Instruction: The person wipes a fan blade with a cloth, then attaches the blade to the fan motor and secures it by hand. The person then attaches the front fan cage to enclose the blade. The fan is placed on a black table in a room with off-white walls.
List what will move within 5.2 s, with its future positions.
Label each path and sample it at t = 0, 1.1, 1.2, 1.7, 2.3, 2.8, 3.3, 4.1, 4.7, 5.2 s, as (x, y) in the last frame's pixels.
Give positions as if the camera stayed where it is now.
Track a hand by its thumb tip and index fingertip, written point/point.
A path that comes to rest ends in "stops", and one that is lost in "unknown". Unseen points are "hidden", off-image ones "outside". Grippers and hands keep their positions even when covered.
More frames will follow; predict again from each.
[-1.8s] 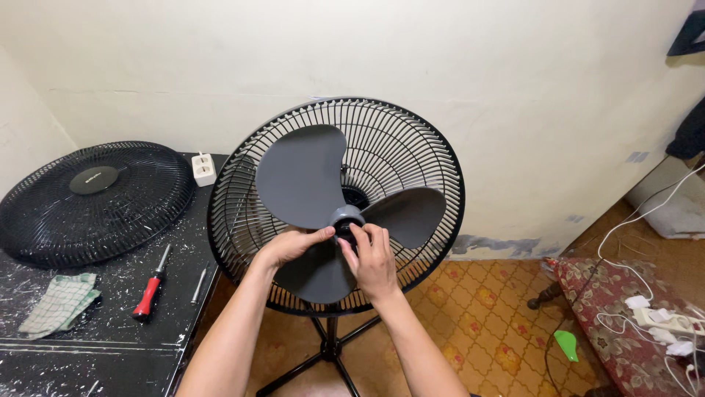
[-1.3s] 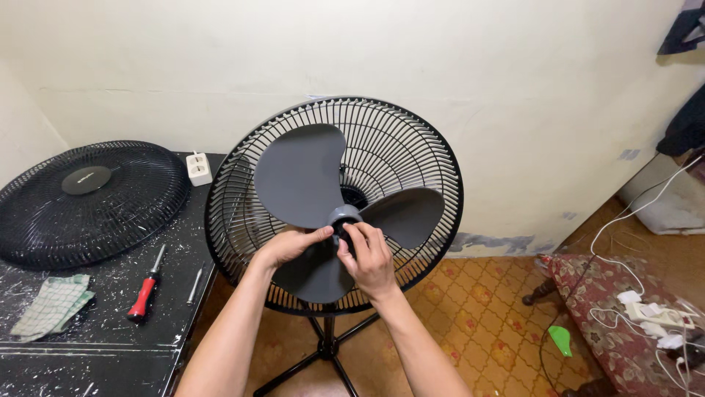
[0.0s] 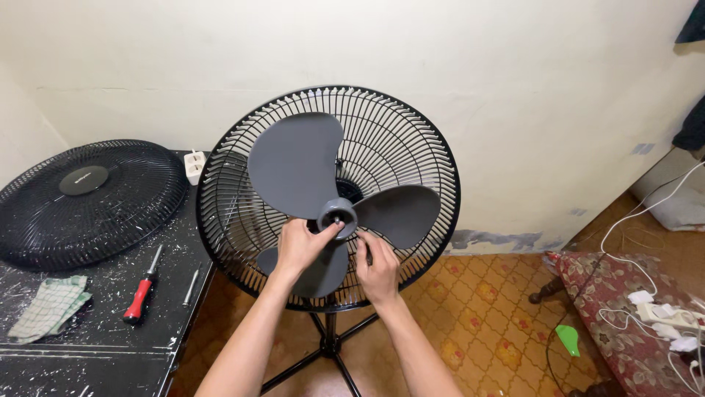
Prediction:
small black blade nut: hidden (333, 224) (333, 225) (335, 226) (340, 238) (360, 250) hidden hidden hidden hidden
left hand: (340, 224)/(323, 210) (322, 241)/(323, 218) (324, 241)/(326, 218) (335, 247)/(332, 232) (330, 229)/(320, 219) (331, 224)/(313, 214) (332, 225)/(317, 206) (252, 153)/(251, 136) (262, 178)/(241, 133) (232, 212)/(227, 193)
right hand: (358, 242)/(358, 232) (332, 227)/(336, 222) (332, 228)/(336, 222) (333, 229)/(339, 227) (344, 249)/(348, 232) (355, 259)/(359, 240) (334, 250)/(351, 216) (320, 248)/(345, 204) (316, 226)/(354, 227) (337, 239)/(351, 227)

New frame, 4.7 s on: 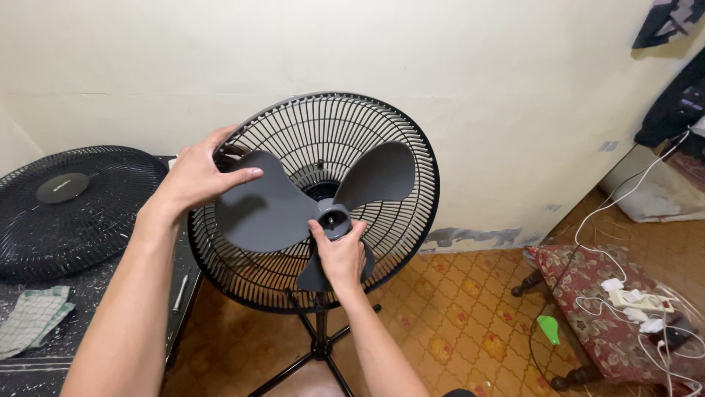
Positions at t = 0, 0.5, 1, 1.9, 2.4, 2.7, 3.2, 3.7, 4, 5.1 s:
small black blade nut: hidden hidden (337, 253) (333, 239) (354, 238) (339, 241) (332, 235) stops
left hand: (258, 176)/(236, 133) (228, 211)/(222, 193) (225, 217)/(221, 205) (227, 223)/(221, 208) (233, 219)/(227, 208) (225, 227)/(218, 212) stops
right hand: (311, 222)/(348, 223) (331, 234)/(344, 223) (340, 253)/(349, 232) (325, 247)/(333, 227) (351, 254)/(352, 228) (333, 253)/(343, 235) (326, 242)/(338, 224) (324, 241)/(331, 223) (325, 245)/(328, 226) (324, 245)/(338, 233)

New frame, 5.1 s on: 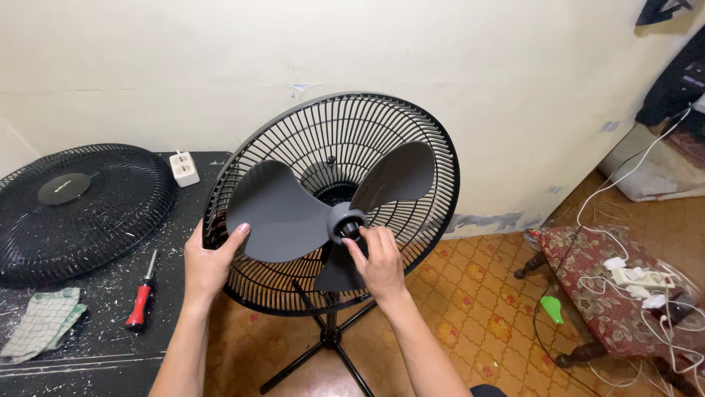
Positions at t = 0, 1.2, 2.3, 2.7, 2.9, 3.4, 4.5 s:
right hand: (346, 241)/(360, 229) (347, 246)/(348, 227) (341, 238)/(352, 222) (342, 239)/(351, 223) (349, 246)/(342, 225) (347, 249)/(357, 236) (343, 240)/(348, 222)

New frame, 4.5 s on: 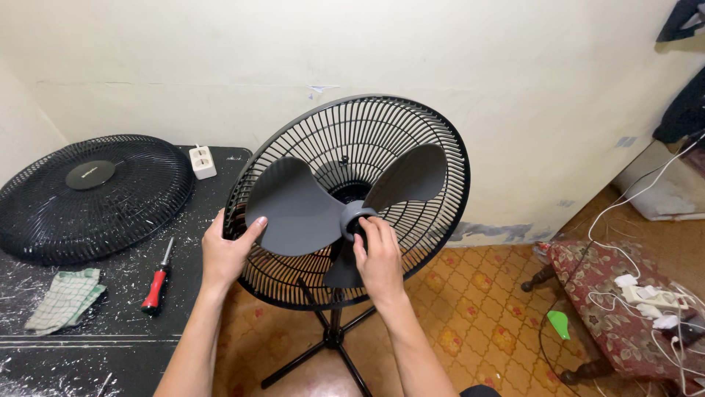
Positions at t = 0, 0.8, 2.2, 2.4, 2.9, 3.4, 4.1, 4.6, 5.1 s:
left hand: (262, 221)/(252, 211) (262, 221)/(254, 209) (367, 231)/(370, 221) (365, 235)/(370, 220) (362, 237)/(366, 214) (360, 238)/(366, 215) (355, 251)/(352, 223) (360, 254)/(361, 220) (356, 255)/(354, 225)
right hand: (356, 237)/(361, 219) (353, 238)/(363, 220) (376, 234)/(378, 220) (375, 235)/(379, 223) (363, 226)/(375, 209) (359, 228)/(379, 208) stops

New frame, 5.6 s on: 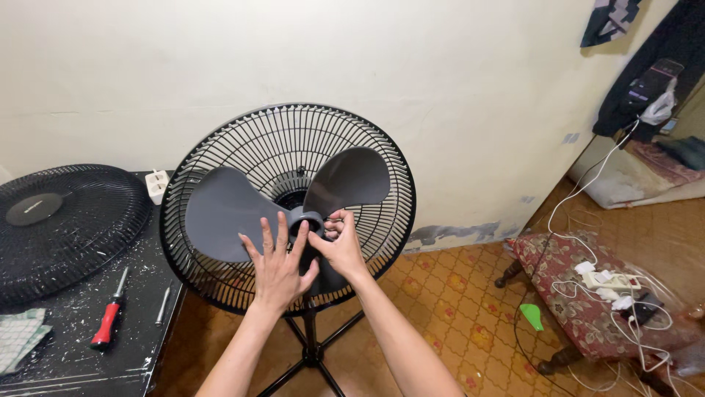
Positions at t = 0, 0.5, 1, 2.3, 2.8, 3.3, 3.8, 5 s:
left hand: (316, 260)/(306, 221) (316, 258)/(309, 218) (316, 260)/(303, 227) (198, 225)/(191, 206) (201, 228)/(197, 215) stops
right hand: (309, 236)/(332, 216) (310, 237)/(332, 218) (310, 236)/(332, 218) (297, 241)/(303, 224) (301, 241)/(311, 225) (307, 251)/(314, 233) (294, 252)/(297, 233) (309, 243)/(300, 225)

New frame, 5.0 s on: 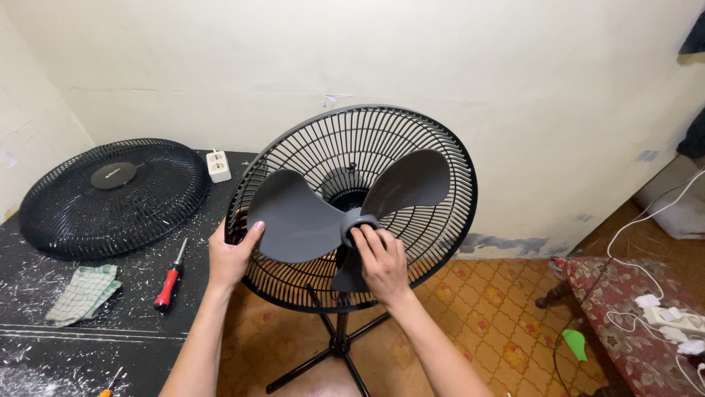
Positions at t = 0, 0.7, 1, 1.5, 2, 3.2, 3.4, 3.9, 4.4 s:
small black blade nut: (360, 233) (351, 233) (351, 233) (346, 232) (338, 230) stops
black pedestal fan with rear cage: (351, 206) (343, 205) (339, 206) (337, 206) (331, 204) (329, 202) (332, 202) stops
left hand: (260, 225)/(255, 212) (251, 226)/(245, 226) (243, 242)/(212, 238) (349, 249)/(359, 230) (357, 237)/(339, 228) (339, 247)/(354, 229) (335, 248)/(353, 226) (355, 230)/(337, 228) (349, 240)/(350, 222)
right hand: (363, 247)/(357, 228) (459, 193)/(444, 195) (451, 205)/(445, 204) (444, 194)/(450, 174) (428, 184)/(433, 178) stops

